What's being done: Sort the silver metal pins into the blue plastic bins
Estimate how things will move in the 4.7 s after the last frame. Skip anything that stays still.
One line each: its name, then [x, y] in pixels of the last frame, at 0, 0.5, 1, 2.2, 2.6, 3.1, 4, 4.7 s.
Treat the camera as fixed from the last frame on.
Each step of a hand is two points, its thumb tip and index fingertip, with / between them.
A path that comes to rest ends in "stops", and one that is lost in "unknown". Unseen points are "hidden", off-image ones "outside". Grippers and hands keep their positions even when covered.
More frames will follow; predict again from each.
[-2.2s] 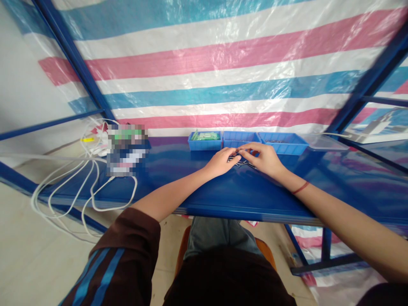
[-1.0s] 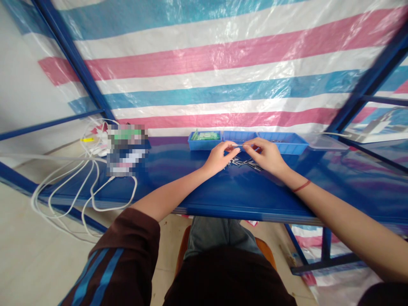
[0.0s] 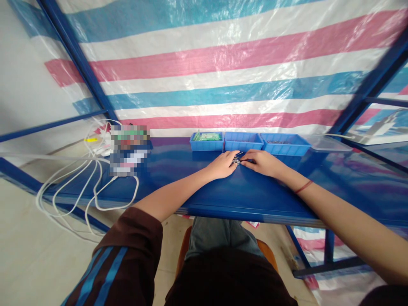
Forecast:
silver metal pin: hidden [241, 153] [242, 153] [290, 134] hidden hidden hidden hidden
left hand: [236, 164]/[239, 153] [239, 161]/[240, 155] [243, 157]/[242, 159] [239, 161]/[242, 161] [237, 157]/[238, 149] [238, 162]/[238, 156] [241, 156]/[241, 158] [239, 150]/[238, 150]
right hand: [242, 163]/[239, 163] [244, 154]/[243, 155] [240, 152]/[242, 153] [292, 134]/[293, 133] [238, 166]/[235, 161] [244, 157]/[242, 158] [241, 153]/[240, 153] [240, 153]/[239, 155]

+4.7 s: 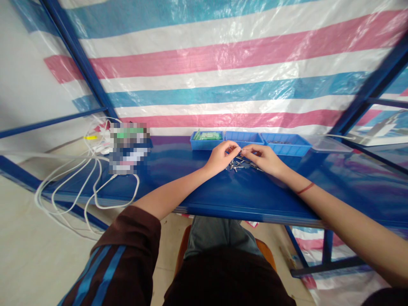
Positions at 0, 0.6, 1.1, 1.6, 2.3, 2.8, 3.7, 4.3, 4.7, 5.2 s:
silver metal pin: [241, 150] [296, 133] hidden hidden hidden hidden hidden hidden hidden hidden
silver metal pin: hidden hidden hidden hidden hidden [244, 151] [242, 148] [244, 145] [273, 131] hidden
left hand: [240, 149]/[239, 149] [240, 163]/[239, 162] [238, 174]/[240, 159] [236, 166]/[235, 163] [240, 165]/[244, 165] [239, 161]/[243, 160] [240, 146]/[239, 147] [241, 148]/[241, 148] [241, 159]/[241, 154] [243, 165]/[240, 159]
right hand: [241, 152]/[240, 154] [297, 136]/[296, 133] [244, 162]/[244, 154] [241, 162]/[239, 163] [248, 159]/[242, 157] [250, 151]/[245, 151] [243, 152]/[241, 153] [247, 149]/[248, 147] [273, 136]/[271, 134] [267, 150]/[267, 148]

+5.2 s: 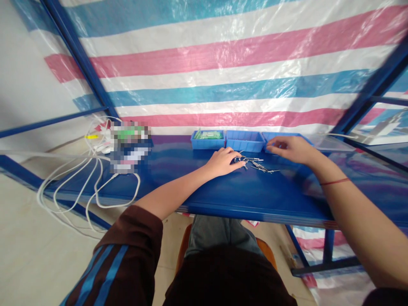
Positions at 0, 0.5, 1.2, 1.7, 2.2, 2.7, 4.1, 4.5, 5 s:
left hand: [244, 164]/[241, 158] [241, 164]/[245, 160] [238, 163]/[246, 163] [242, 155]/[242, 156] [245, 157]/[246, 157] [245, 155]/[247, 157] [240, 165]/[238, 162] [239, 158]/[238, 160] [242, 156]/[241, 156]
right hand: [269, 149]/[268, 147] [261, 168]/[265, 167] [253, 160]/[251, 162] [245, 157]/[243, 158] [245, 154]/[243, 153] [245, 152]/[243, 152] [256, 153]/[254, 157] [248, 161]/[244, 156] [246, 150]/[246, 152]

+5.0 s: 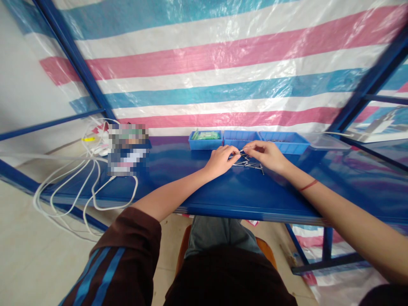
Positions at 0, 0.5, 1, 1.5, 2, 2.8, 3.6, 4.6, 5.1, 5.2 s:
silver metal pin: [242, 150] [242, 147] [243, 145] [295, 122] [277, 131] hidden hidden hidden hidden hidden
silver metal pin: hidden hidden hidden hidden hidden hidden [240, 153] [240, 149] [270, 127] [284, 129]
left hand: [239, 155]/[238, 156] [238, 146]/[238, 146] [239, 149]/[239, 148] [238, 159]/[239, 157] [237, 162]/[235, 161] [235, 161]/[237, 163] [240, 158]/[239, 158] [241, 153]/[239, 153] [244, 160]/[243, 152] [244, 164]/[245, 156]
right hand: [243, 150]/[244, 152] [244, 150]/[244, 154] [246, 147]/[246, 146] [299, 123]/[296, 121] [278, 136]/[273, 132] [250, 160]/[245, 161] [244, 154]/[240, 156] [243, 150]/[241, 150] [276, 131]/[273, 133] [288, 131]/[285, 133]

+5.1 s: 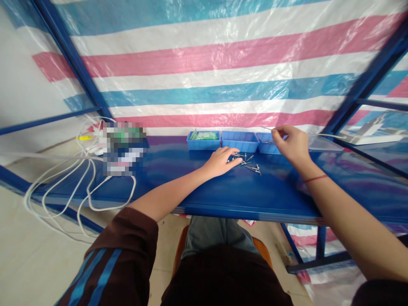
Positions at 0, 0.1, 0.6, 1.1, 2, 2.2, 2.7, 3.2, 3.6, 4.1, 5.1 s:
silver metal pin: [267, 128] [280, 130] hidden hidden hidden hidden hidden hidden hidden hidden hidden
silver metal pin: hidden hidden hidden hidden [239, 150] [239, 150] [240, 148] [262, 134] [271, 136] hidden hidden
left hand: [241, 161]/[240, 153] [241, 165]/[242, 157] [236, 164]/[239, 165] [232, 161]/[240, 162] [237, 150]/[235, 151] [238, 150]/[236, 151] [237, 149]/[238, 148] [238, 161]/[237, 155] [236, 164]/[235, 163] [233, 159]/[231, 162] [237, 153]/[236, 154]
right hand: [273, 132]/[270, 135] [284, 133]/[281, 134] [248, 156]/[248, 157] [242, 163]/[241, 165] [238, 154]/[239, 156] [238, 154]/[239, 157] [240, 152]/[240, 155] [265, 136]/[263, 135] [276, 138]/[272, 136] [237, 165]/[234, 164] [240, 150]/[240, 152]

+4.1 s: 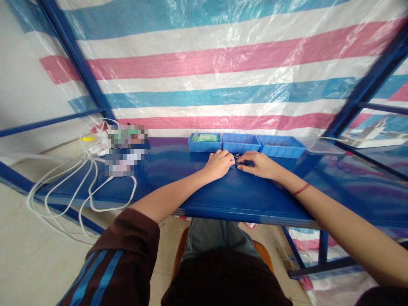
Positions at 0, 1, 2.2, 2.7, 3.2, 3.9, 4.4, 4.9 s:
silver metal pin: hidden hidden hidden [239, 156] [242, 154] [245, 143] hidden hidden
left hand: [234, 161]/[233, 164] [239, 155]/[237, 156] [238, 168]/[237, 161] [240, 160]/[240, 161] [239, 158]/[240, 160] [240, 157]/[238, 150] [239, 162]/[239, 157] [236, 162]/[238, 157]
right hand: [238, 167]/[235, 166] [242, 152]/[242, 155] [250, 167]/[254, 169] [239, 161]/[240, 161] [244, 153]/[245, 151] [252, 146]/[250, 150] [255, 146]/[258, 150] [239, 167]/[238, 168]

